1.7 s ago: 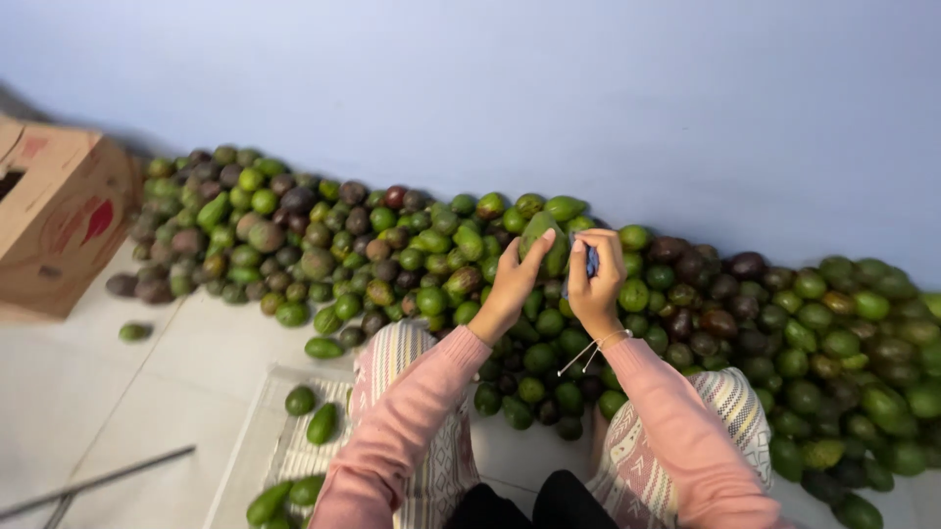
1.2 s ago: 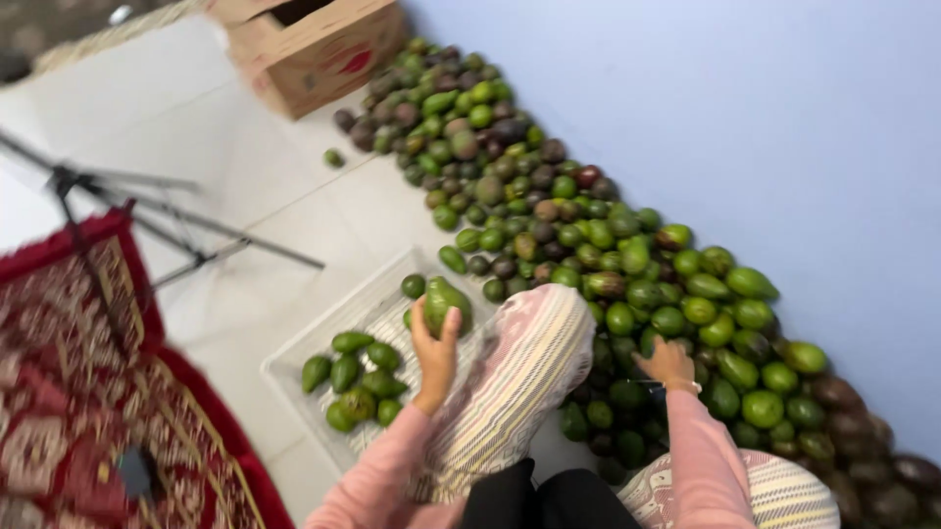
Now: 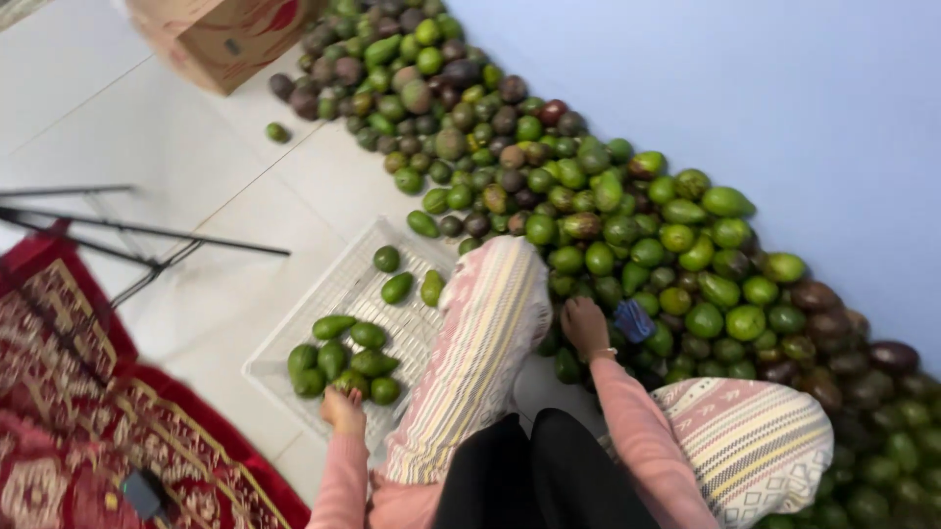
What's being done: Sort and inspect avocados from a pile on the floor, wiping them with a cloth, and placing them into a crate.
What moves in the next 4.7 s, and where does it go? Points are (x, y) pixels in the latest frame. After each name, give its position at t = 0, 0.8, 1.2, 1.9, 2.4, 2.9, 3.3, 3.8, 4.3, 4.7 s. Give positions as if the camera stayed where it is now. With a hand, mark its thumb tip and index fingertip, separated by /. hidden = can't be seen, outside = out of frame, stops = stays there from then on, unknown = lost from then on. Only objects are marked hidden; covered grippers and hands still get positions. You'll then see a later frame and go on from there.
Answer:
green avocado with brown patches: (582, 226) (582, 226) (618, 221) (829, 256) (823, 256) (826, 256) (827, 241) (829, 229) (844, 226) (816, 221)
left hand: (332, 380)/(335, 388) (376, 280)/(374, 275) (480, 182)/(483, 175) (793, 300)/(843, 257) (798, 298)/(839, 223) (808, 286)/(852, 221) (822, 262)/(851, 209) (834, 230)/(852, 195) (830, 244)/(847, 172) (806, 207)/(827, 174)
right hand: (564, 308)/(569, 308) (572, 238)/(575, 212) (607, 221)/(618, 221) (802, 284)/(860, 253) (785, 304)/(854, 236) (776, 278)/(865, 243) (786, 261)/(873, 240) (778, 254)/(876, 234) (785, 248)/(895, 233) (770, 244)/(843, 211)

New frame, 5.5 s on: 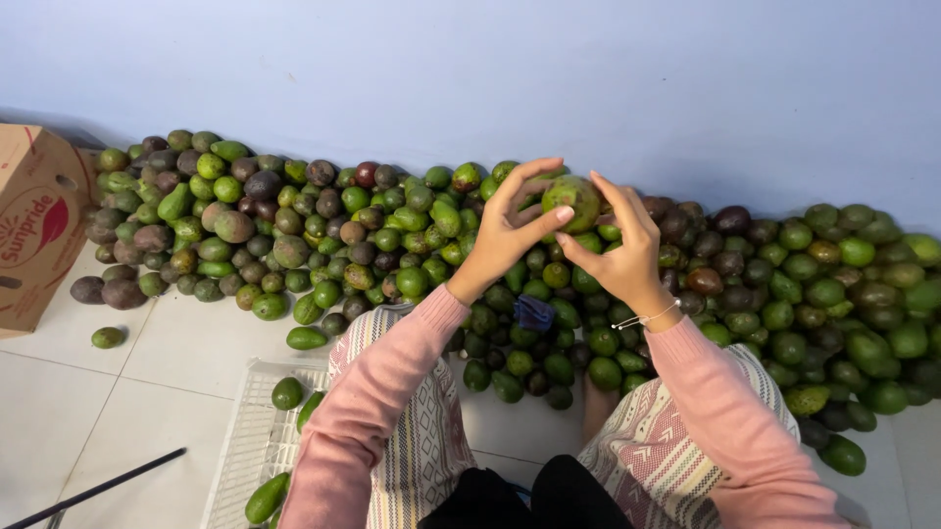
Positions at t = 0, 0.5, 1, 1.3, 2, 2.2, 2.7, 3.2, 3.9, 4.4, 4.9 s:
left hand: (571, 213)/(560, 159) (552, 190)/(545, 151) (562, 201)/(557, 150) (565, 207)/(570, 158) (569, 215)/(572, 171) (563, 202)/(566, 165) (561, 194)/(563, 158) (557, 196)/(562, 156) (569, 210)/(567, 153) stops
right hand: (556, 231)/(593, 174) (555, 229)/(582, 169) (542, 245)/(590, 174) (559, 239)/(556, 200) (561, 243)/(613, 184) (552, 235)/(596, 175) (555, 230)/(564, 191) (555, 229)/(588, 170) (566, 229)/(611, 159) (560, 232)/(590, 193) (562, 234)/(612, 169)

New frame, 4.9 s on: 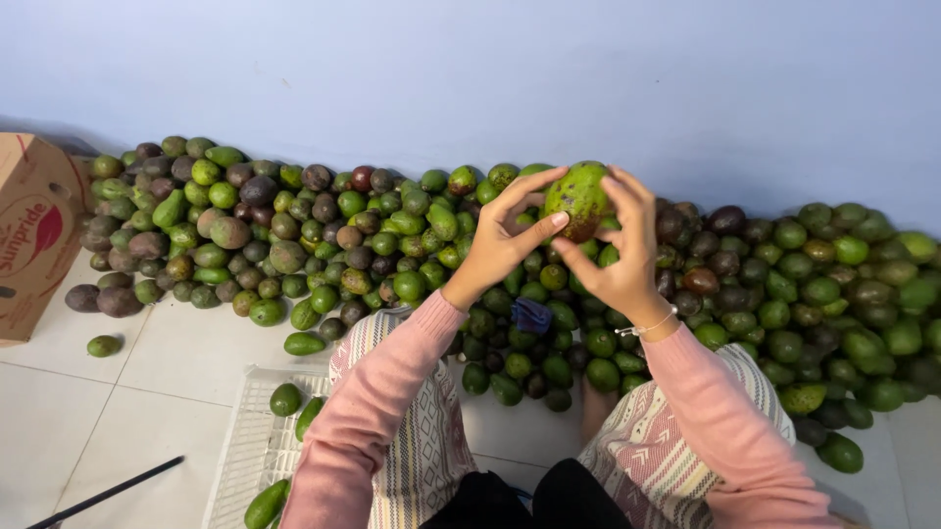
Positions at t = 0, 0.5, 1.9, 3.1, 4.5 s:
green avocado with brown patches: (579, 200) (582, 207) (578, 210) (579, 201) (593, 221)
left hand: (568, 215)/(564, 168) (577, 237)/(575, 169) (571, 216)/(570, 170) (565, 204)/(566, 178) (589, 231)/(593, 180)
right hand: (558, 240)/(607, 175) (575, 244)/(614, 184) (564, 249)/(596, 195) (566, 242)/(618, 197) (593, 238)/(620, 190)

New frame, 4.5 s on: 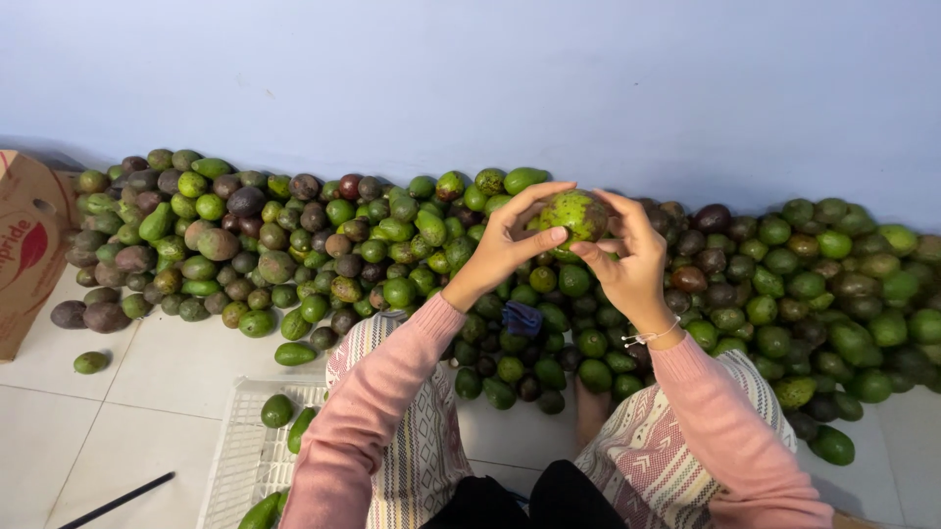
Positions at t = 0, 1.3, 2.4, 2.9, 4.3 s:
green avocado with brown patches: (572, 222) (557, 210) (555, 211) (566, 202) (561, 217)
left hand: (569, 232)/(570, 181) (560, 251)/(547, 171) (537, 201)/(549, 178) (553, 219)/(552, 166) (559, 229)/(558, 171)
right hand: (573, 239)/(597, 190) (552, 247)/(588, 178) (547, 245)/(554, 216) (549, 244)/(586, 190) (564, 235)/(581, 184)

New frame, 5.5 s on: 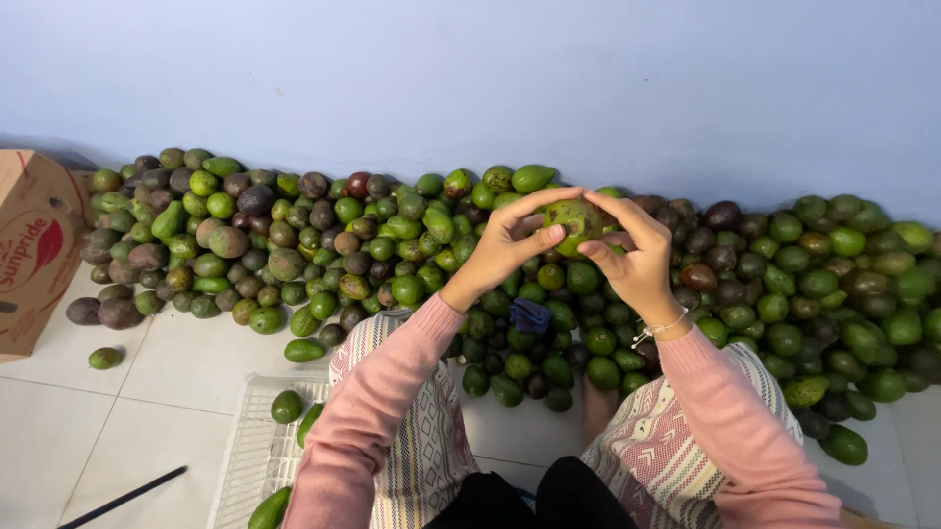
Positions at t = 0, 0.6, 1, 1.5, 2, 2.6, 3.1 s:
green avocado with brown patches: (576, 226) (546, 193) (511, 179) (477, 175) (451, 171) (469, 180) (533, 202)
blue cloth: (529, 316) (529, 316) (529, 316) (513, 307) (513, 304) (515, 190) (548, 223)
left hand: (568, 228)/(577, 187) (551, 196)/(543, 155) (515, 176)/(502, 148) (483, 174)/(469, 150) (452, 165)/(440, 148) (481, 181)/(468, 157) (552, 202)/(539, 183)
right hand: (580, 239)/(590, 190) (603, 201)/(584, 199) (529, 332)/(533, 288) (516, 342)/(520, 303) (519, 320)/(527, 298) (538, 175)/(540, 165) (569, 204)/(576, 176)

